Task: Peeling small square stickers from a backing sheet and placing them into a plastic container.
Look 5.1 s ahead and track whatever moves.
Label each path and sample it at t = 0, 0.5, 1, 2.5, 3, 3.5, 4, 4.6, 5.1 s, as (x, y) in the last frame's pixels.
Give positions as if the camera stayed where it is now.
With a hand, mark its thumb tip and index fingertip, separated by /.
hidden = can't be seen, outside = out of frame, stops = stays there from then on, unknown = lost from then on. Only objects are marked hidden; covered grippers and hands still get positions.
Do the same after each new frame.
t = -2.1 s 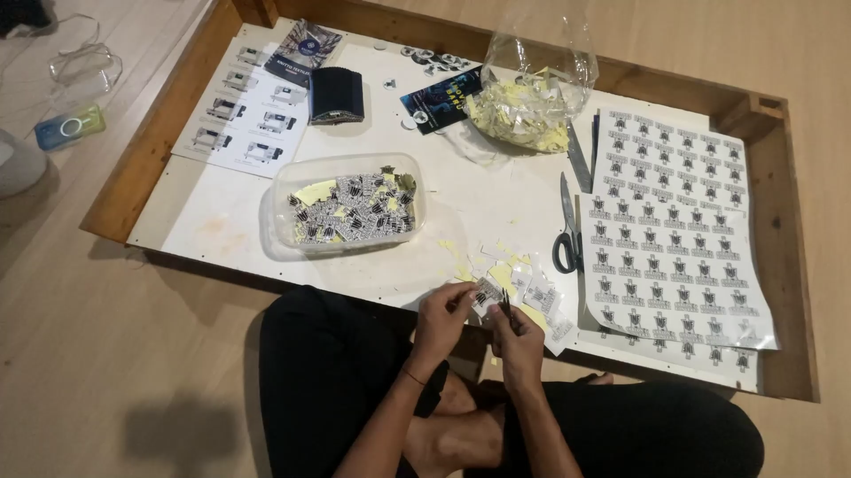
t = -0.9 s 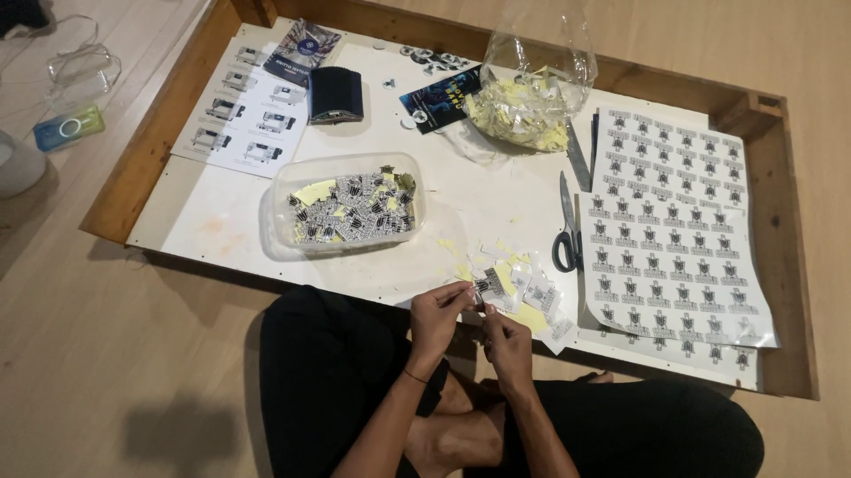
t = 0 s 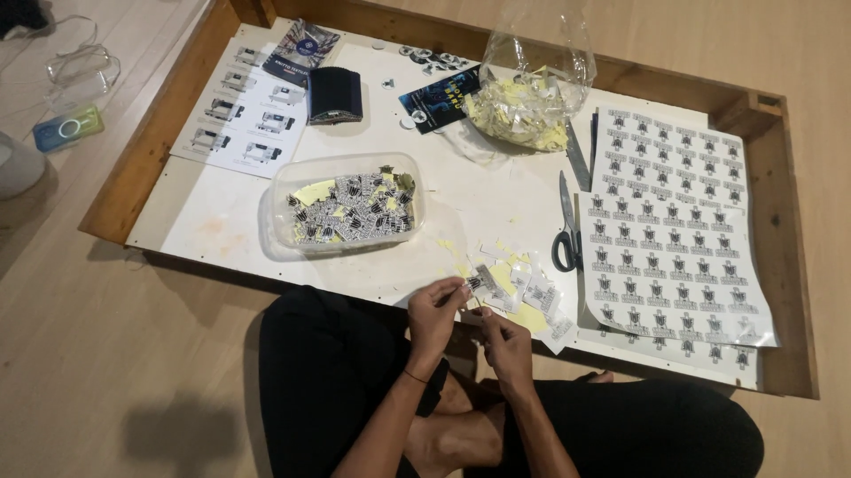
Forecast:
right hand: (488, 309)/(472, 318) (494, 308)/(476, 318) (491, 305)/(472, 317) (489, 306)/(478, 334) (490, 305)/(472, 324) (491, 306)/(480, 336) (491, 304)/(485, 338) stops

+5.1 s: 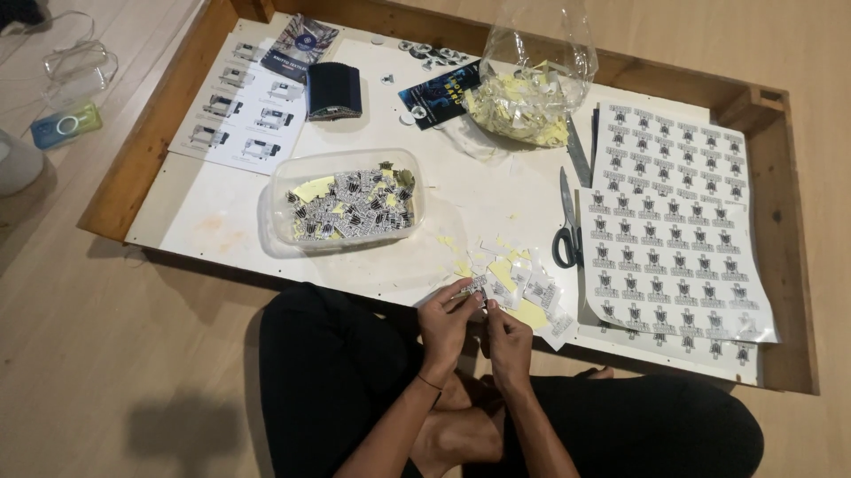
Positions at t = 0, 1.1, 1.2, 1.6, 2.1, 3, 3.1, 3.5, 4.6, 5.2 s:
small black thread snips: (485, 304) (500, 296) (494, 305) (482, 306) (483, 306) (479, 306) (484, 309) (508, 296) (488, 297) (491, 297)
left hand: (482, 297)/(470, 276) (476, 290)/(464, 275) (470, 283)/(461, 272) (465, 283)/(461, 266) (468, 286)/(463, 269) (464, 282)/(457, 270) (461, 282)/(455, 272) (473, 296)/(478, 284) (479, 289)/(474, 280) (483, 291)/(478, 282)
right hand: (495, 301)/(487, 339) (497, 301)/(483, 305) (503, 300)/(478, 309) (491, 305)/(471, 312) (491, 303)/(473, 313) (485, 302)/(471, 330) (494, 303)/(476, 315) (496, 302)/(496, 297) (499, 303)/(479, 306) (502, 301)/(481, 309)

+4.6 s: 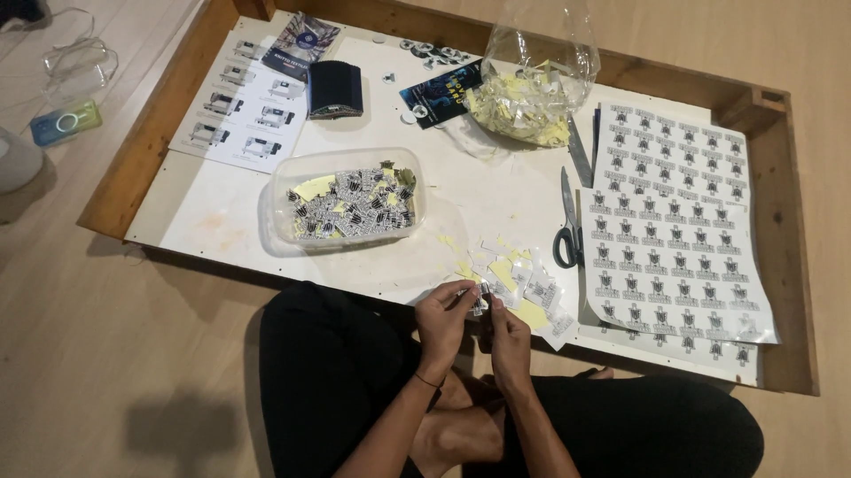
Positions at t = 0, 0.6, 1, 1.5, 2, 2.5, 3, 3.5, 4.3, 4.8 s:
left hand: (480, 289)/(474, 280) (484, 291)/(479, 282) (485, 293)/(480, 282) (482, 293)/(474, 284) (484, 293)/(477, 289) (477, 293)/(480, 282) (472, 291)/(465, 266) (476, 292)/(472, 275) (478, 293)/(475, 287) (478, 292)/(473, 286)

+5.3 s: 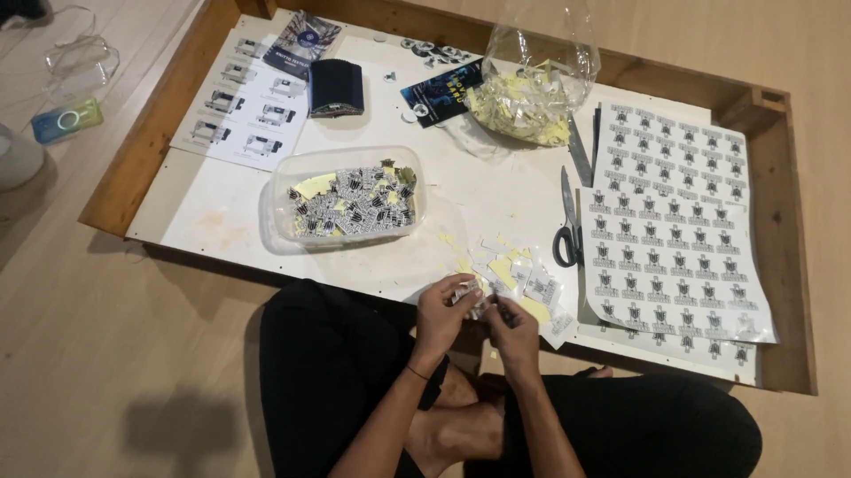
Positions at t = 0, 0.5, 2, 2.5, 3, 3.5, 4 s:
small printed logo sticker: (472, 297) (466, 291) (468, 294) (478, 297) (466, 277) stops
left hand: (481, 293)/(474, 279) (479, 292)/(476, 305) (484, 296)/(467, 314) (485, 303)/(474, 321) (471, 287)/(469, 292) stops
right hand: (485, 305)/(485, 300) (501, 299)/(487, 317) (498, 300)/(485, 301) (495, 302)/(492, 299) (498, 302)/(482, 305) (496, 301)/(481, 315) (492, 301)/(488, 330)

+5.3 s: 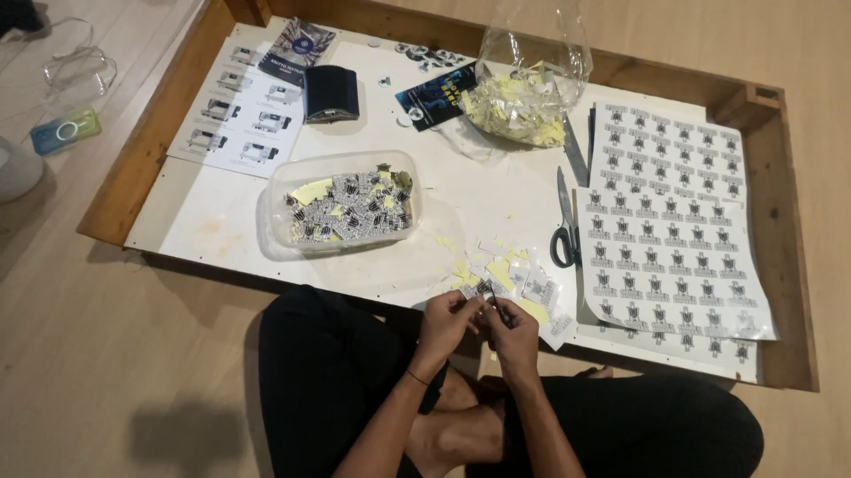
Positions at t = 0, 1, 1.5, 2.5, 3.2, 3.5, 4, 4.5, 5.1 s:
small black thread snips: (495, 300) (480, 298) stops
left hand: (481, 297)/(476, 314) (467, 289)/(467, 274) stops
right hand: (484, 305)/(483, 304) (488, 303)/(469, 304) (482, 304)/(465, 315) (480, 299)/(470, 330) (479, 299)/(472, 332) (479, 302)/(466, 328) (478, 302)/(466, 325) (479, 304)/(468, 307) (481, 305)/(472, 299)

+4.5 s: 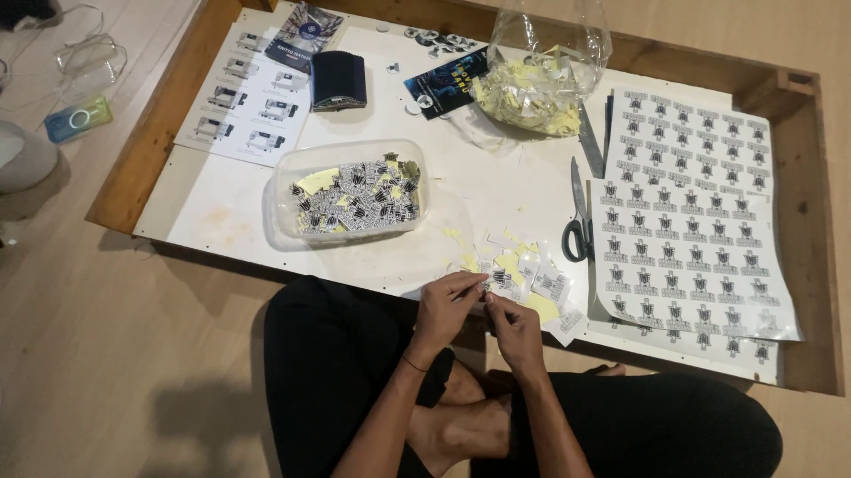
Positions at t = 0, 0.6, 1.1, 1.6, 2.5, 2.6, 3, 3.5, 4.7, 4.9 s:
small printed logo sticker: (496, 279) (491, 273) (492, 271) (493, 270) (496, 305) (492, 301) (477, 291) (469, 274) (476, 276) (476, 277)
small black thread snips: (487, 297) (488, 297) (488, 295) (488, 294) (517, 296) (519, 295) (501, 305) (492, 298) (486, 299) (486, 298)
left hand: (479, 288)/(487, 272) (479, 285)/(483, 269) (483, 286)/(485, 270) (483, 287)/(483, 271) (487, 305)/(494, 295) (485, 299)/(489, 281) (478, 281)/(469, 262) (477, 280)/(476, 281) (481, 284)/(481, 289) (481, 282)/(481, 288)
right hand: (489, 299)/(477, 302) (491, 300)/(482, 294) (490, 294)/(478, 318) (490, 290)/(484, 326) (498, 293)/(499, 286) (503, 293)/(502, 287) (486, 305)/(486, 299) (501, 292)/(479, 301) (490, 289)/(481, 315) (488, 284)/(477, 312)

